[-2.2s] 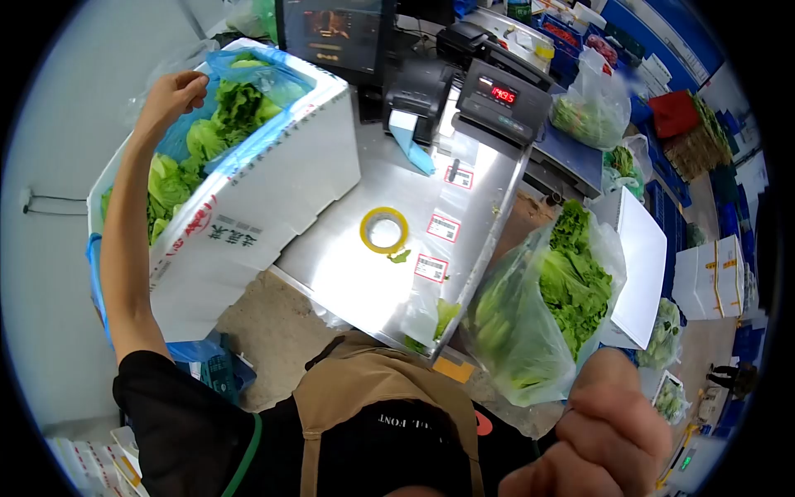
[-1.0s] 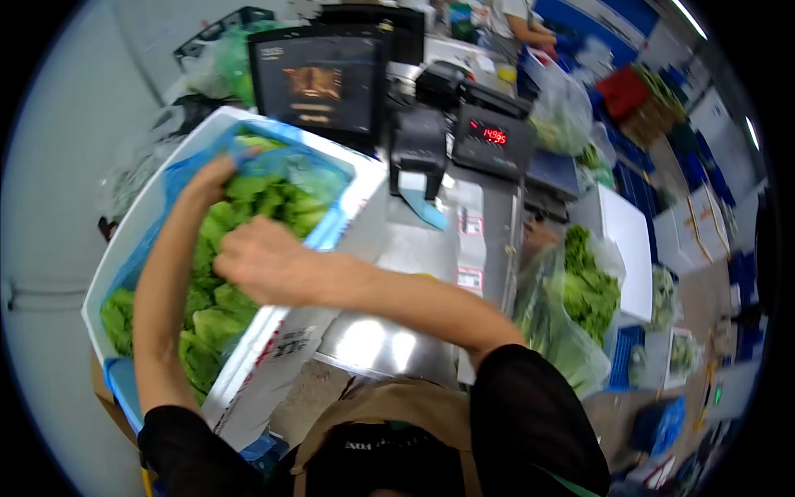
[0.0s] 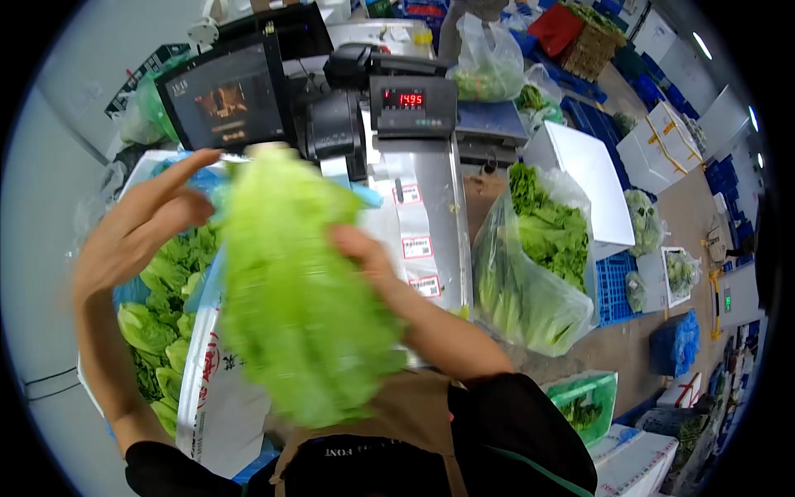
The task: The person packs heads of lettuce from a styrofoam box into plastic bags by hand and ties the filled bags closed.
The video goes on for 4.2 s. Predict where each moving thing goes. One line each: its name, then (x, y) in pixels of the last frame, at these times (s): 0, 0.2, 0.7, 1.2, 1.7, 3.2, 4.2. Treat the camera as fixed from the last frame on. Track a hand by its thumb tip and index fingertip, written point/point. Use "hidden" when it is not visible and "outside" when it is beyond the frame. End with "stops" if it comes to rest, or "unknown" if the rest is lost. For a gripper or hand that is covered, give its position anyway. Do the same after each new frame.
clear plastic bag of lettuce: (537, 258) (537, 258) (537, 258) (537, 258) (547, 266) (561, 253) (549, 260)
large pale green lettuce head: (304, 286) (543, 247) (653, 248) (602, 280) (569, 187) (564, 247) (564, 247)
torn lettuce leaf: hidden hidden (689, 216) (657, 264) hidden hidden hidden
left hand: (196, 203)/(213, 157) (386, 203)/(376, 162) (670, 258)/(660, 201) (637, 272)/(625, 242) (622, 163)/(606, 150) (601, 304)/(596, 298) (507, 241)/(508, 236)
right hand: (327, 225)/(280, 227) (558, 234)/(517, 213) (666, 255)/(673, 225) (665, 271)/(660, 269) (601, 261)/(616, 244) (621, 233)/(625, 221) (541, 236)/(514, 221)

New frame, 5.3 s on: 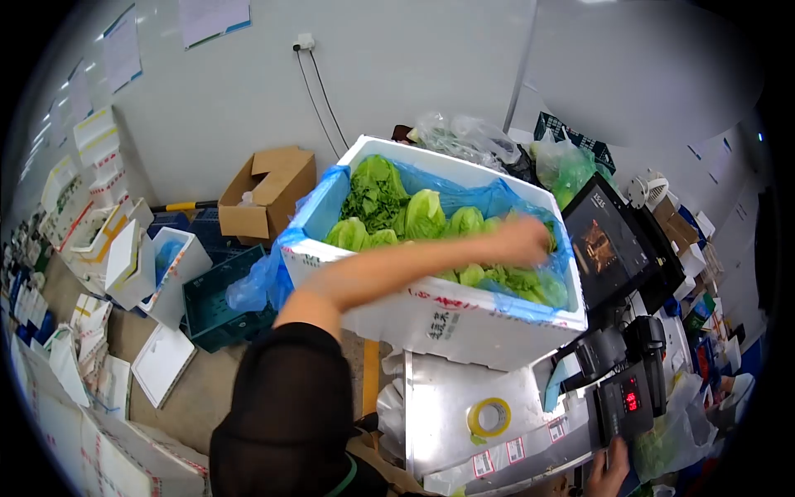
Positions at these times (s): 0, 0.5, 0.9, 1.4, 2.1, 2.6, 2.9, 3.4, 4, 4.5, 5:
clear plastic bag of lettuce: (673, 435) (673, 435) (673, 435) (673, 435) (673, 435) (673, 435) (673, 435) (673, 435) (673, 435) outside outside
pale green lettuce head: (424, 216) (424, 216) (424, 222) (421, 212) (422, 212) (451, 173) (603, 310) outside outside stops
dark leafy lettuce head: (373, 193) (383, 199) (378, 198) (389, 187) (382, 186) (388, 185) (436, 158) outside outside outside outside
left hand: (539, 260)/(535, 251) (395, 161)/(379, 157) (391, 170)/(383, 153) (400, 171)/(401, 151) (407, 167)/(395, 163) (397, 150)/(394, 125) (437, 112)/(448, 111) (622, 495)/(622, 493) outside outside outside
right hand: (602, 451)/(614, 438) (426, 200)/(445, 204) (419, 205)/(433, 205) (416, 203)/(437, 196) (420, 207)/(443, 196) (449, 163)/(485, 142) (639, 294)/(652, 246) outside outside unknown

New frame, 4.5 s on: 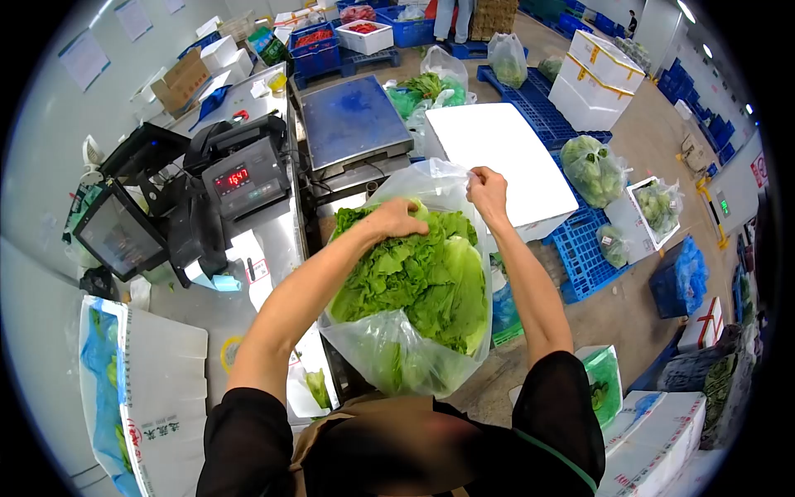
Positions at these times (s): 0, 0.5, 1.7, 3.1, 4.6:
clear plastic bag of lettuce: (407, 283) (411, 281) (364, 307) stops
dark leafy lettuce head: (397, 263) (424, 249) (390, 258) stops
left hand: (423, 227)/(413, 207) (435, 200)/(419, 193) (382, 382)/(381, 370) (103, 409)/(103, 408) unknown
right hand: (473, 175)/(469, 172) (468, 181)/(464, 178) (475, 224)/(473, 210) (359, 274)/(352, 253) (139, 435)/(85, 369)

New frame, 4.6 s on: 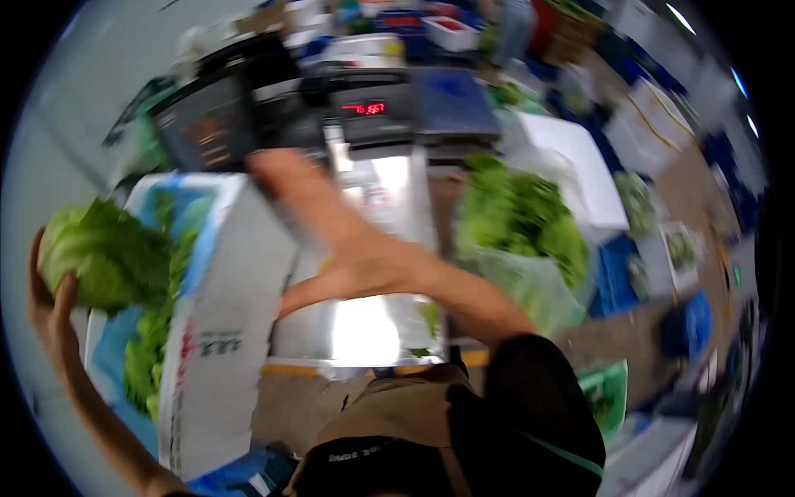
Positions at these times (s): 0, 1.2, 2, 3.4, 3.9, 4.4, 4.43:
clear plastic bag of lettuce: (524, 236) (561, 236) (567, 233) (622, 251) (597, 251) (601, 243) (600, 244)
plump green lettuce head: (106, 256) (558, 231) (564, 221) (621, 250) (597, 246) (560, 249) (569, 248)
left hand: (66, 274)/(44, 231) (549, 285)/(562, 266) (549, 315)/(537, 318) (560, 283)/(562, 268) (552, 266)/(546, 242) (564, 264)/(557, 243) (562, 266)/(556, 247)
right hand: (291, 311)/(267, 167) (565, 244)/(549, 233) (614, 204)/(617, 182) (659, 214)/(654, 211) (600, 230)/(597, 202) (541, 242)/(539, 217) (553, 243)/(554, 215)

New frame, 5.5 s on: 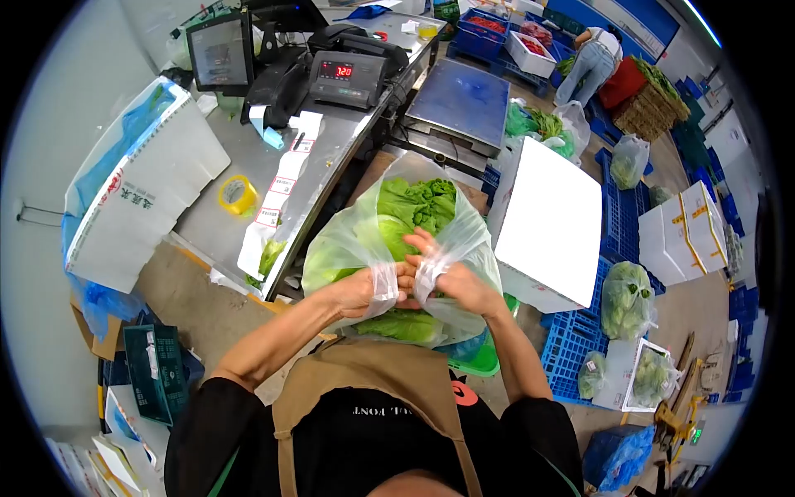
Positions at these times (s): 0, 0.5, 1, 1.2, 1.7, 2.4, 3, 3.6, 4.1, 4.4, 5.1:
clear plastic bag of lettuce: (400, 255) (440, 271) (455, 274) (442, 263) (379, 249) (370, 246) (373, 256) (365, 262) (384, 265) (395, 266) (394, 265)
plump green lettuce head: (388, 239) (406, 250) (413, 246) (416, 244) (385, 246) (385, 249) (388, 269) (379, 247) (388, 253) (393, 250) (394, 250)
left hand: (406, 296)/(425, 274) (404, 309)/(412, 294) (405, 315)/(402, 306) (400, 312)/(395, 308) (392, 298)/(398, 288) (395, 297)/(395, 298) (380, 292)/(365, 301) (393, 285)/(408, 286) (393, 299)/(407, 296) (395, 286)/(406, 284) (401, 293)/(406, 279)
right hand: (425, 295)/(414, 246) (390, 269)/(399, 226) (390, 309)/(386, 252) (386, 319)/(370, 277) (398, 315)/(398, 303) (417, 324)/(417, 327) (416, 330)/(415, 326) (408, 303)/(414, 282) (407, 329)/(409, 290) (411, 308)/(413, 277) (417, 298)/(408, 277)

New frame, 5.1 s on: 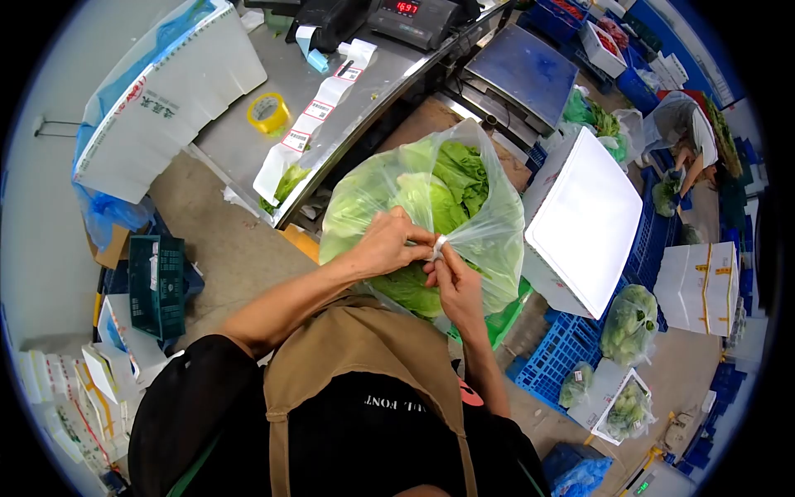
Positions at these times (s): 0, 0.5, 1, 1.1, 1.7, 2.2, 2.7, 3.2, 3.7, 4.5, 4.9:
clear plastic bag of lettuce: (425, 221) (422, 223) (418, 225) (419, 224) (414, 218) (420, 209) (425, 206) (428, 202) stops
plump green lettuce head: (429, 205) (425, 203) (422, 200) (423, 198) (423, 200) (422, 187) (422, 187) (432, 194) (433, 194) (428, 190) (425, 183)
left hand: (425, 255)/(435, 240) (426, 246)/(430, 238) (423, 231)/(424, 224) (424, 230)/(428, 223) (413, 241)/(411, 235) (431, 224)/(437, 220) (432, 213)/(441, 215) (417, 226)/(425, 220) (421, 226)/(428, 221) (435, 221)/(439, 218) (437, 216)/(440, 212)
right hand: (440, 265)/(437, 239) (438, 247)/(436, 237) (432, 250)/(435, 243) (431, 248)/(435, 242) (436, 240)/(441, 241) (433, 239)/(435, 235) (422, 248)/(426, 240) (429, 247)/(433, 249) (430, 235)/(430, 247) (414, 253)/(421, 257) (420, 263)/(429, 243)

